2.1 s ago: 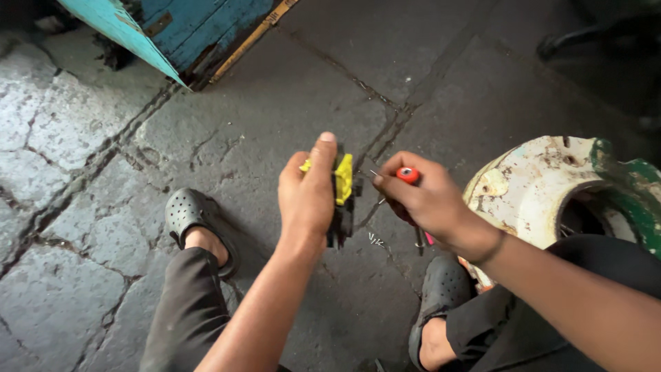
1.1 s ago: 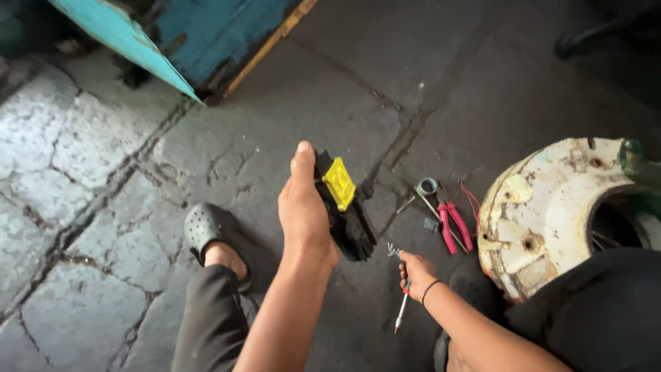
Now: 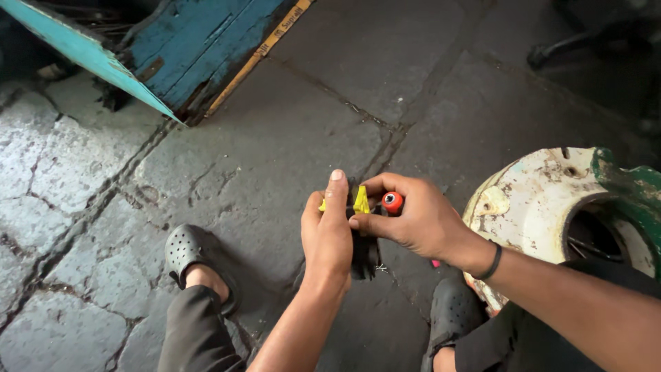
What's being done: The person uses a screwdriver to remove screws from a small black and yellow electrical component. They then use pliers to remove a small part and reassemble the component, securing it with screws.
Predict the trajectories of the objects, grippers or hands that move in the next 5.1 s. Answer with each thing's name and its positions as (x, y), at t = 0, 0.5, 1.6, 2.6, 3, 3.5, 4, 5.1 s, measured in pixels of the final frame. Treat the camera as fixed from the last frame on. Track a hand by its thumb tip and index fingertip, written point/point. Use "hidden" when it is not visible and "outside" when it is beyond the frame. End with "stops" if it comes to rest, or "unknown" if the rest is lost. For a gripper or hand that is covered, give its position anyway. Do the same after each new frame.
black electrical component: (359, 232) (360, 232) (353, 219) (338, 221) (334, 224) (335, 229) (338, 226) (342, 231)
yellow plastic cover: (362, 202) (362, 201) (354, 195) (339, 189) (331, 190) (337, 196) (345, 195) (350, 193)
red and black screwdriver: (391, 204) (390, 207) (378, 209) (431, 172) (436, 159) (456, 147) (438, 166) (460, 224)
left hand: (334, 174)/(348, 201) (339, 177)/(351, 198) (329, 172)/(341, 199) (331, 179)/(333, 190) (327, 188)/(331, 191) (336, 196)/(326, 196) (346, 197)/(326, 196) (353, 204)/(317, 188)
right hand: (356, 223)/(360, 201) (358, 222)/(356, 201) (349, 216)/(355, 188) (425, 148)/(417, 129) (424, 136)/(421, 112) (445, 131)/(449, 103) (442, 151)/(438, 124) (455, 259)/(474, 199)

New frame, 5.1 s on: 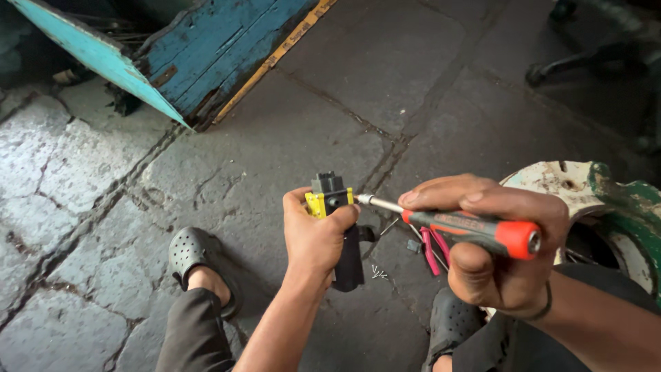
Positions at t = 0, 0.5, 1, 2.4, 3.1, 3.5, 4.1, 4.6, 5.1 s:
black electrical component: (342, 234) (339, 234) (339, 236) (314, 242) (315, 238) (326, 235) (319, 236) (316, 229) (325, 231)
yellow plastic cover: (350, 197) (346, 198) (347, 199) (319, 206) (319, 205) (329, 198) (327, 202) (325, 197) (340, 199)
red and black screwdriver: (454, 224) (439, 211) (438, 208) (389, 320) (377, 318) stops
pink-handled pliers: (432, 244) (432, 244) (432, 244) (432, 244) (430, 220) (452, 204) (507, 100) (433, 196) (426, 211)
left hand: (353, 208)/(318, 192) (349, 205)/(314, 191) (350, 207)/(315, 194) (314, 208)/(304, 194) (316, 208)/(302, 192) (321, 200)/(313, 190) (315, 212)/(316, 189) (321, 214)/(305, 175) (339, 208)/(315, 179)
right hand: (449, 253)/(466, 198) (442, 246)/(453, 183) (439, 232)/(449, 175) (386, 297)/(388, 305) (422, 256)/(433, 257) (453, 192)/(443, 209) (503, 147)/(490, 143) (439, 244)/(420, 249) (432, 243)/(422, 200)

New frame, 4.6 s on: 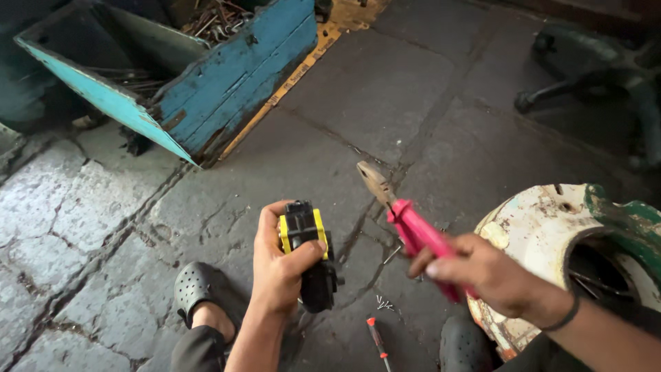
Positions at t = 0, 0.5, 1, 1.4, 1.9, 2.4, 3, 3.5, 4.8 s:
black electrical component: (312, 260) (322, 262) (322, 262) (325, 264) (316, 263) (320, 263) (321, 266) (324, 266) (328, 267)
yellow plastic cover: (320, 229) (335, 230) (337, 231) (332, 230) (326, 228) (331, 228) (330, 232) (334, 240) (334, 230)
pink-handled pliers: (413, 227) (408, 240) (389, 260) (364, 261) (378, 256) (364, 265) (378, 275) (375, 246) (414, 324)
left hand: (317, 246)/(301, 208) (333, 239)/(310, 211) (335, 238)/(308, 209) (335, 242)/(311, 210) (325, 235)/(304, 214) (327, 237)/(308, 215) (328, 237)/(307, 215) (332, 238)/(314, 217) (320, 235)/(323, 215)
right hand: (432, 271)/(415, 276) (426, 270)/(414, 229) (400, 256)/(399, 228) (395, 255)/(380, 227) (403, 251)/(392, 221) (389, 249)/(384, 226) (396, 256)/(392, 233) (391, 243)/(379, 217) (381, 229)/(376, 227)

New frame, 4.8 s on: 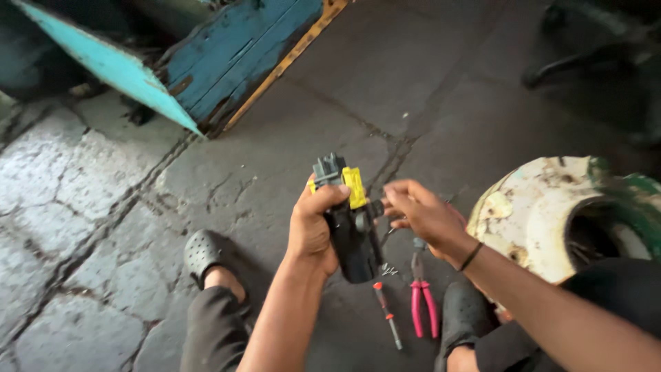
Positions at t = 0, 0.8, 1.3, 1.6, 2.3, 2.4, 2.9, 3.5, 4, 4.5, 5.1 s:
black electrical component: (348, 222) (372, 234) (370, 235) (368, 238) (376, 244) stops
yellow plastic cover: (354, 187) (389, 207) (394, 204) (404, 200) (422, 190) (420, 190) (415, 190) (411, 190) (408, 189) stops
left hand: (342, 190)/(342, 173) (377, 209)/(372, 188) (365, 208)/(373, 186) (351, 208)/(375, 186) (353, 209)/(395, 193) (354, 209)/(397, 200) (358, 212)/(395, 204) (360, 214)/(394, 205) (357, 214)/(391, 203) stops
right hand: (393, 194)/(387, 194) (391, 198)/(382, 189) (403, 190)/(387, 188) (419, 183)/(395, 181) (393, 201)/(394, 176) (392, 203)/(391, 180) (385, 206)/(387, 182) (383, 205)/(382, 184) (381, 205)/(380, 183) stops

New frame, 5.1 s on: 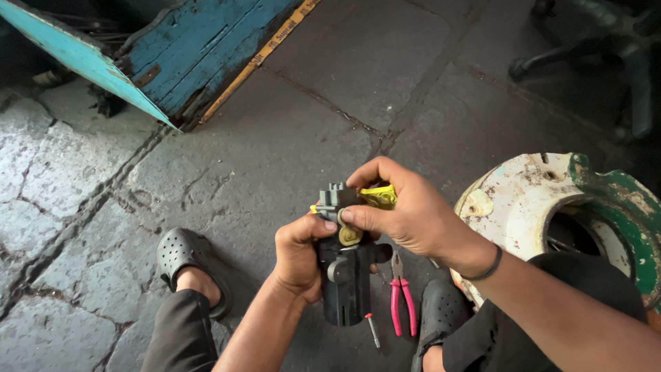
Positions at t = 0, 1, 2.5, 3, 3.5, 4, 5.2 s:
black electrical component: (344, 256) (343, 257) (328, 248) (336, 254) stops
yellow plastic cover: (379, 195) (382, 190) (388, 190) (381, 207) (392, 196) (384, 206) (397, 174)
left hand: (325, 224)/(364, 210) (326, 212)/(365, 209) (300, 202)/(342, 192) (315, 207)/(356, 213) (317, 208)/(361, 209) (318, 208)/(362, 211) (311, 205)/(353, 199)
right hand: (348, 215)/(349, 192) (358, 195)/(351, 185) (382, 185)/(369, 176) (346, 223)/(342, 202) (355, 211)/(353, 198) (349, 219)/(346, 204) (400, 191)/(379, 155)

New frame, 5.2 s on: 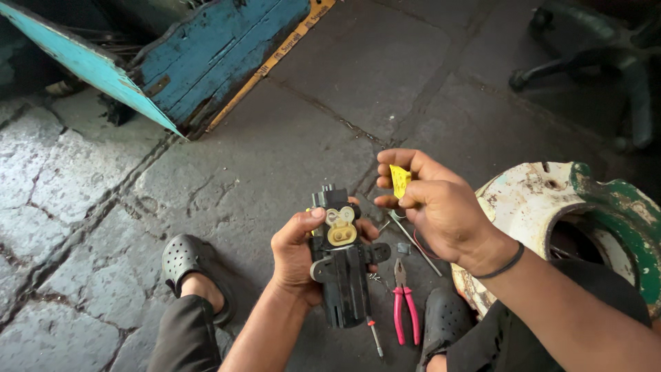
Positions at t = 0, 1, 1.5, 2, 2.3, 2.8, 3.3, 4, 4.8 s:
black electrical component: (340, 258) (343, 258) (336, 251) (304, 247) (293, 244) (275, 240) (289, 236) (349, 234) (359, 216)
yellow plastic cover: (400, 181) (388, 195) (386, 193) (376, 235) (385, 281) (388, 258) (391, 256) (391, 256) hidden
left hand: (316, 210)/(356, 205) (342, 215)/(352, 201) (321, 208)/(337, 193) (288, 209)/(297, 194) (271, 208)/(276, 198) (245, 202)/(261, 194) (267, 193)/(281, 191) (364, 194)/(338, 191) (379, 220)/(329, 188)
right hand: (403, 197)/(382, 162) (389, 198)/(372, 173) (388, 192)/(375, 170) (377, 222)/(370, 217) (390, 273)/(387, 270) (400, 258)/(395, 253) (395, 237)/(396, 240) (382, 173)/(360, 191) (380, 183)/(365, 196)

